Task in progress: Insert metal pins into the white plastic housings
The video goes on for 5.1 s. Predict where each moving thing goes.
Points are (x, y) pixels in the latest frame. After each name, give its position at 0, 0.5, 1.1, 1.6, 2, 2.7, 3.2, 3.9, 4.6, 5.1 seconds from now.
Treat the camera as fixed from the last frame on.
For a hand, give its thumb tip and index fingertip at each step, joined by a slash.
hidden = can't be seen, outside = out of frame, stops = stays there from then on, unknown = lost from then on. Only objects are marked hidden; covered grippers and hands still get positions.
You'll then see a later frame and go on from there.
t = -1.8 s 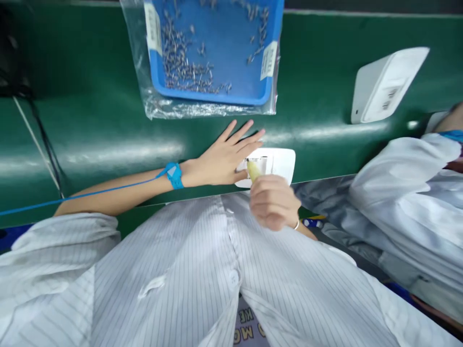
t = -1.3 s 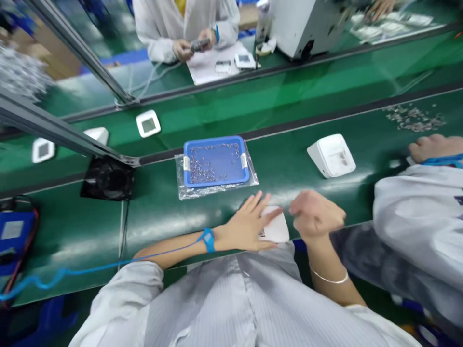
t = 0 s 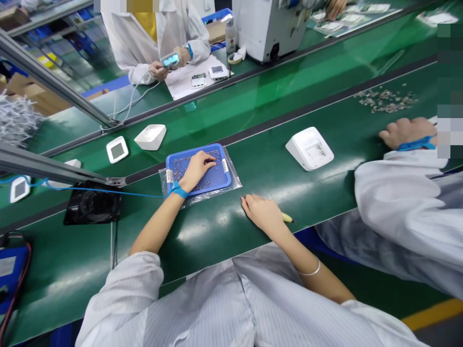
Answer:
white plastic housing: (310, 148) (308, 148) (245, 215) (245, 216) (246, 214) (252, 215) stops
left hand: (215, 162)/(216, 160) (221, 202)/(226, 201) (226, 225)/(228, 225) (226, 224)/(228, 224) (227, 227)/(229, 222) (236, 240)/(240, 204) stops
right hand: (243, 199)/(249, 205) (296, 172)/(306, 157) (228, 229)/(226, 220) (229, 227)/(229, 226) (228, 227)/(230, 228) (246, 222)/(243, 219) (246, 223)/(245, 222) (236, 226)/(239, 225) (236, 223)/(240, 223) (234, 220)/(238, 220)

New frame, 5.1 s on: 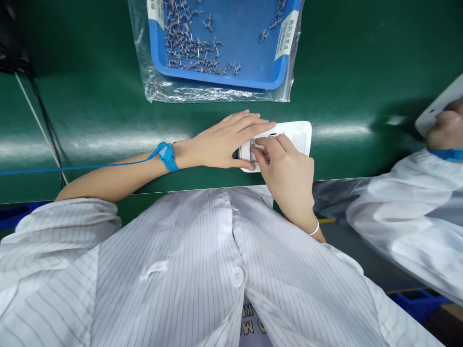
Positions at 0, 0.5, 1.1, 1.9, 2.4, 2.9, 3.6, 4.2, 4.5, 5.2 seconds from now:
white plastic housing: (274, 145) (278, 143) (276, 143) (275, 144) (275, 143) (275, 144) (274, 144) (273, 143) (270, 145) (256, 151)
left hand: (255, 173)/(277, 128) (257, 174)/(277, 129) (257, 171)/(275, 128) (256, 171)/(276, 128) (257, 171)/(277, 128) (257, 152)/(258, 150) (260, 158)/(270, 124) (256, 164)/(275, 126) (260, 152)/(275, 123) (261, 146)/(276, 122)
right hand: (259, 148)/(259, 149) (259, 144)/(261, 147) (256, 157)/(260, 159) (258, 151)/(258, 152) (256, 152)/(254, 155) (264, 154)/(258, 151) (266, 147)/(264, 148) (256, 145)/(255, 151) (280, 139)/(269, 151) (418, 78)/(299, 147)

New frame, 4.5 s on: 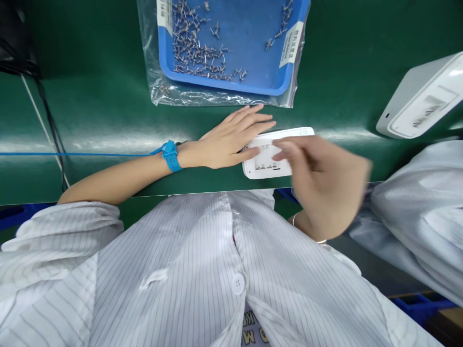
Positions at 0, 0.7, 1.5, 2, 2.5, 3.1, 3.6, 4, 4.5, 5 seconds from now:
white plastic housing: (276, 153) (260, 157) (261, 159) (278, 157) (304, 158) hidden hidden hidden hidden hidden
white plastic housing: (421, 97) (421, 97) (421, 97) (421, 97) (421, 97) (421, 97) (421, 97) (421, 97) (421, 97) (451, 82)
yellow-handled pressing tool: hidden (281, 142) hidden hidden hidden (303, 162) (304, 161) (304, 160) (301, 161) hidden
left hand: (264, 158)/(279, 129) (264, 151)/(279, 128) (265, 155)/(282, 132) (262, 159)/(281, 129) (290, 184)/(324, 137) outside outside outside outside (263, 108)/(260, 94)
right hand: (285, 146)/(272, 158) (425, 91)/(304, 155) unknown

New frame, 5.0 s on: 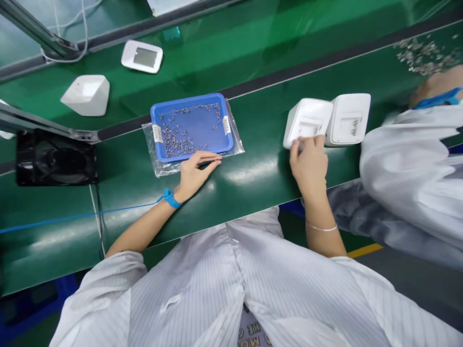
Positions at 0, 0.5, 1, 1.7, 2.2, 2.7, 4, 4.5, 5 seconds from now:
white plastic housing: (307, 123) (246, 169) (246, 170) (246, 171) (246, 177) (244, 184) (252, 182) (251, 181) (114, 91)
yellow-handled pressing tool: hidden hidden hidden (278, 192) hidden hidden hidden hidden (289, 183)
left hand: (219, 161)/(216, 154) (225, 183)/(232, 179) (219, 179)/(230, 175) (241, 190)/(245, 158) (242, 201)/(247, 168) (245, 181)/(246, 169) (244, 195)/(249, 169) (265, 204)/(259, 159) (129, 88)/(95, 84)
right hand: (293, 143)/(297, 139) (230, 183)/(231, 180) (238, 182)/(237, 182) (237, 172)/(239, 176) (235, 180)/(239, 184) unknown

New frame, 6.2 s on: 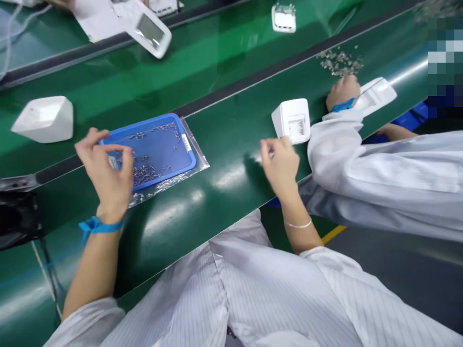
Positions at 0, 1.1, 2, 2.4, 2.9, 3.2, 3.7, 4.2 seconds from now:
white plastic housing: (292, 121) (234, 192) (239, 194) (238, 195) (238, 195) (237, 198) (234, 203) (236, 204)
yellow-handled pressing tool: hidden hidden hidden hidden hidden (251, 209) (223, 195) (229, 195)
left hand: (131, 155)/(134, 146) (208, 204)/(206, 181) (220, 211)/(223, 185) (221, 212)/(224, 183) (221, 213)/(223, 183) (215, 202)/(221, 184) (220, 201)/(223, 181) (221, 203)/(224, 182)
right hand: (261, 145)/(261, 147) (218, 201)/(219, 202) (218, 202)/(221, 204) (218, 203)/(221, 203) (218, 203)/(221, 204) (217, 209)/(220, 209) (229, 174)/(198, 156) (228, 190)/(204, 178)

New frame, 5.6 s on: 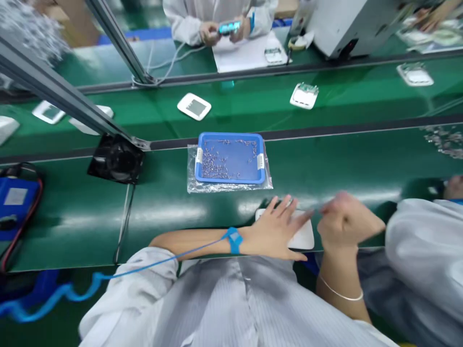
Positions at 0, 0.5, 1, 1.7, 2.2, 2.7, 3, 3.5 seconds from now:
white plastic housing: (287, 228) (209, 119) (211, 102) stops
yellow-handled pressing tool: hidden (326, 236) (325, 227) (302, 201) stops
left hand: (304, 258)/(310, 211) (218, 121)/(173, 103) (228, 137)/(225, 132) (232, 148)/(228, 149) (243, 153)/(237, 154) (259, 168)/(247, 169) (261, 169)/(249, 171) (261, 173)/(253, 170)
right hand: (336, 203)/(321, 221) (280, 198)/(284, 206) (274, 193)/(275, 201) (272, 194)/(274, 198) (270, 181)/(271, 183) (246, 172)/(251, 168) (248, 174)/(252, 167) (252, 175)/(251, 171)

